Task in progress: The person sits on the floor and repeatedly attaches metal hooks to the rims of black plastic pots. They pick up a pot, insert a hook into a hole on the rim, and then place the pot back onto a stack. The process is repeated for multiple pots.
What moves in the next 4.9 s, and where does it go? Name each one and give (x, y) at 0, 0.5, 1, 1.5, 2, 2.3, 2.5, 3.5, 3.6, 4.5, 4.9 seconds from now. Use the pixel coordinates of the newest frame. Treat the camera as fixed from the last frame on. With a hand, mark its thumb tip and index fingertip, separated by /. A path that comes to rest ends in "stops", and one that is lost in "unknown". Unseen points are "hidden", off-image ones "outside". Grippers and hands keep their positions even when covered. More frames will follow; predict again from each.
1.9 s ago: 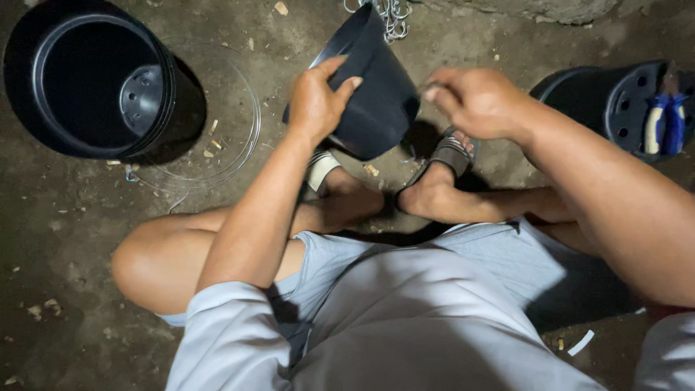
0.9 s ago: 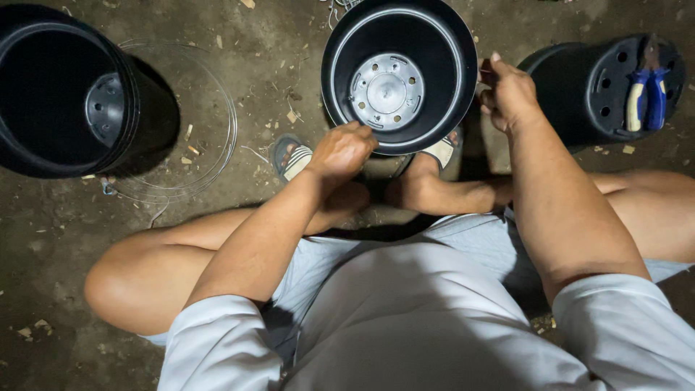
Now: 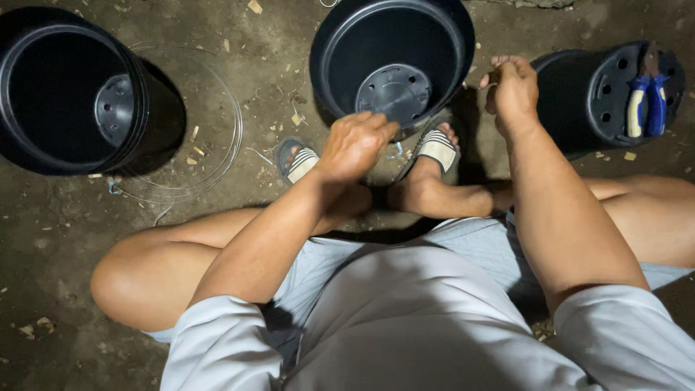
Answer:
black plastic pot: (391, 60) (367, 66) (365, 69) (363, 69) (358, 66) (363, 70) (367, 71) (369, 76) (371, 74) stops
small pointed metal tool: (491, 79) (401, 98) (390, 97) (383, 93) hidden hidden hidden (455, 54) (455, 59) (461, 74) (461, 69)
left hand: (386, 139)/(395, 125) (370, 90)/(362, 70) (371, 91)/(361, 70) (371, 98)/(363, 73) (380, 101)/(374, 76) (383, 113)/(390, 75) (393, 116)/(400, 81) (298, 102)/(294, 69) (302, 106)/(300, 73) (369, 155)/(370, 153) (369, 149)/(372, 148)
right hand: (502, 63)/(492, 61) (396, 103)/(391, 90) (384, 101)/(383, 94) (383, 98)/(387, 95) (383, 97)/(392, 97) (400, 106)/(406, 93) (412, 111)/(418, 101) (435, 58)/(438, 45) (437, 63)/(443, 44) (462, 68)/(456, 70) (462, 70)/(458, 69)

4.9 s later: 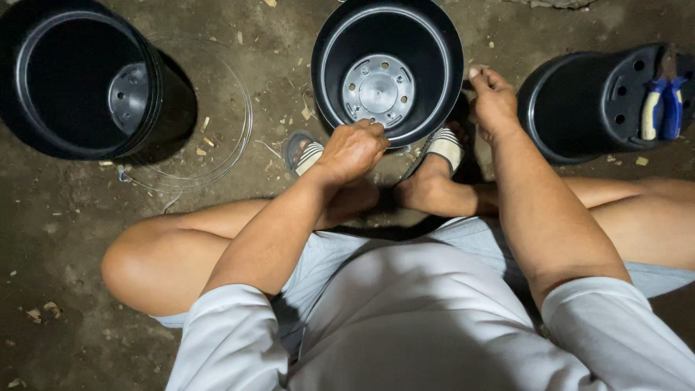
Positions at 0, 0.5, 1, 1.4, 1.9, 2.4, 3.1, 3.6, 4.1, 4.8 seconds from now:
black plastic pot: (387, 72) (367, 65) (367, 63) (364, 64) (359, 59) (355, 58) (361, 64) outside hidden hidden
small pointed metal tool: (474, 72) (418, 94) (401, 97) (399, 96) hidden hidden hidden hidden hidden hidden
left hand: (380, 149)/(383, 148) (375, 89)/(372, 75) (377, 90)/(371, 71) (379, 92)/(376, 70) (377, 87)/(373, 57) (379, 87)/(376, 62) (380, 87)/(381, 53) outside unknown
right hand: (475, 72)/(471, 71) (413, 95)/(410, 83) (394, 99)/(395, 89) (391, 98)/(395, 91) (391, 89)/(397, 83) (385, 85)/(393, 81) (400, 112)/(400, 110) (447, 156)/(450, 149) stops

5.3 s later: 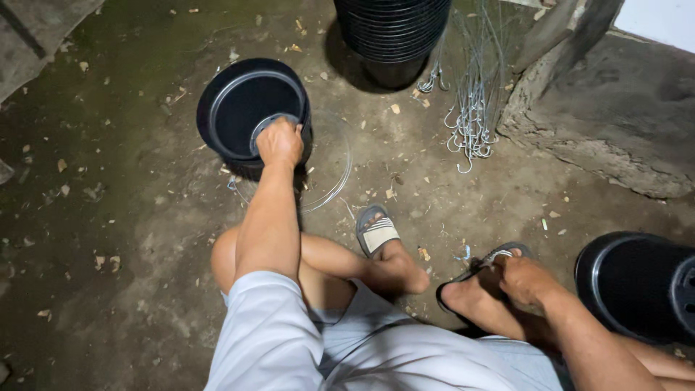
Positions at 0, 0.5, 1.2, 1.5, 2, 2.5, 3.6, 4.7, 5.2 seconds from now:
black plastic pot: (254, 113) (297, 86) (438, 186) (437, 188) (437, 189) (436, 188) (437, 188) (480, 210) (466, 209)
small pointed metal tool: hidden hidden (487, 241) (472, 204) (460, 201) (455, 199) (480, 213) (557, 225) (547, 222)
left hand: (299, 126)/(291, 130) (260, 58)/(239, 52) (442, 188)/(439, 172) (443, 193)/(445, 180) (443, 195)/(445, 182) (450, 197)/(451, 181) (449, 196)/(455, 178) (450, 272)/(467, 263) (449, 275)/(453, 272)
right hand: (502, 280)/(496, 264) (501, 279)/(498, 268) (485, 244)/(488, 237) (465, 207)/(466, 195) (455, 203)/(457, 196) (457, 201)/(461, 202) (484, 215)/(482, 212) (546, 215)/(542, 211) (532, 223)/(536, 211)

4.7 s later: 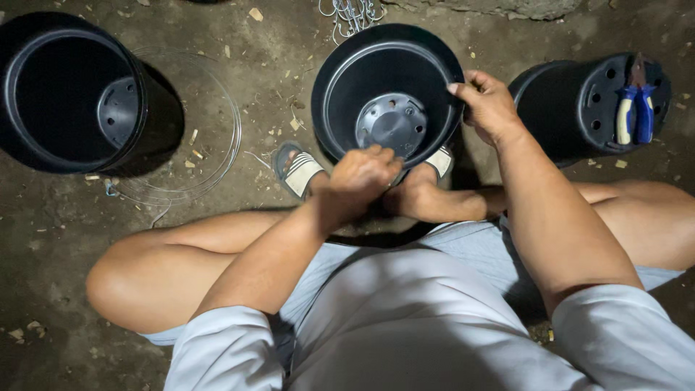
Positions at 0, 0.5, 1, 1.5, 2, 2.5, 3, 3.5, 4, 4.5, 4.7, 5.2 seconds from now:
black plastic pot: (388, 102) (375, 107) (376, 104) (367, 81) (355, 76) (355, 76) (345, 75) (344, 74) (352, 77) (391, 78) (396, 65) (379, 70)
small pointed metal tool: (471, 86) (461, 86) (472, 78) (464, 90) (391, 108) (389, 109) (398, 111) (408, 112) (417, 114) (485, 54) (490, 67) (460, 82)
left hand: (380, 181)/(395, 165) (382, 184)/(386, 178) (368, 186)/(382, 179) (378, 155)/(382, 146) (365, 103)/(363, 85) (366, 105)/(364, 87) (361, 99)/(353, 75) (365, 108)/(366, 76) (369, 101)/(367, 66) (338, 98)/(322, 70) (333, 100)/(327, 87) (337, 100)/(326, 81)
right hand: (457, 80)/(454, 76) (447, 94)/(449, 78) (475, 77)/(470, 78) (471, 73)/(464, 73) (384, 112)/(381, 99) (383, 112)/(381, 103) (375, 104)/(379, 99) (375, 108)/(380, 100) (416, 116)/(414, 106) (462, 56)/(466, 50) (470, 68)/(476, 51) (442, 84)/(448, 80)

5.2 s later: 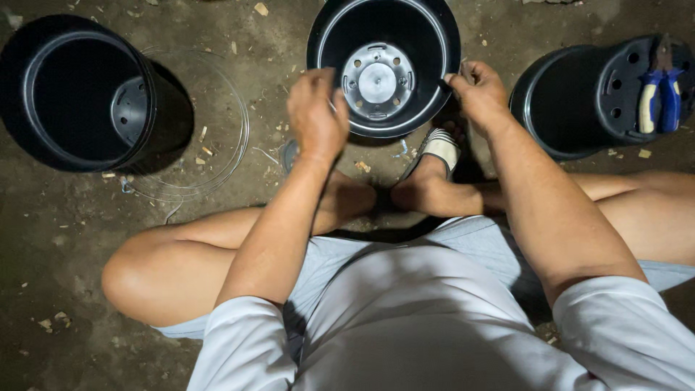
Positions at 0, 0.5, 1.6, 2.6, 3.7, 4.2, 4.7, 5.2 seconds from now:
black plastic pot: (382, 63) (379, 65) (352, 63) (353, 64) (347, 60) outside hidden hidden
small pointed metal tool: (467, 73) (459, 78) (411, 95) (389, 100) (386, 100) hidden hidden hidden
left hand: (340, 96)/(328, 76) (384, 140)/(389, 133) (369, 94)/(363, 82) (372, 96)/(368, 73) (366, 96)/(363, 61) outside outside (149, 94)/(143, 92)
right hand: (447, 76)/(454, 72) (439, 80)/(443, 77) (408, 96)/(403, 85) (382, 101)/(385, 96) (391, 101)/(407, 102) (431, 143)/(432, 137) stops

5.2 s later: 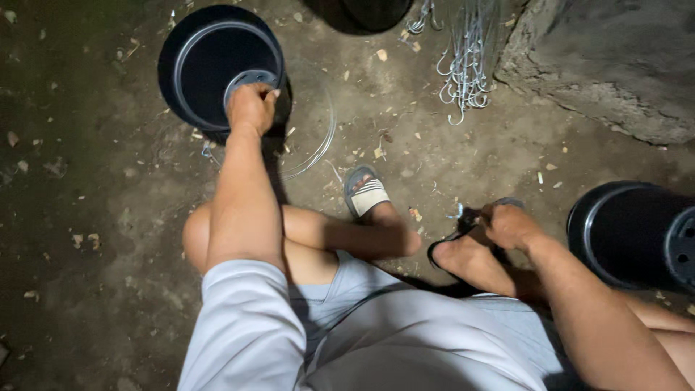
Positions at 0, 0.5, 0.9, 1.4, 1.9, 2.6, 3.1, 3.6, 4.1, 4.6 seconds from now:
black plastic pot: (221, 70) (213, 72) (217, 71) (200, 63) (321, 57) (432, 142) (431, 142) (431, 143) (430, 141) (435, 144)
small pointed metal tool: hidden hidden hidden hidden hidden (476, 176) (456, 160) (455, 161) hidden hidden
left hand: (276, 92)/(271, 88) (275, 90)/(265, 92) (273, 86)/(265, 93) (242, 50)/(238, 60) (269, 8)/(241, 21) (438, 147)/(441, 134) (435, 151)/(442, 139) (437, 154)/(444, 141) (451, 163)/(454, 147) (446, 169)/(455, 157)
right hand: (480, 221)/(484, 217) (486, 226)/(485, 213) (481, 223)/(484, 216) (482, 224)/(485, 215) (482, 224)/(487, 216) (471, 181)/(470, 170) (450, 164)/(451, 157) (451, 164)/(451, 160) (461, 166)/(463, 163) (467, 179)/(464, 167)

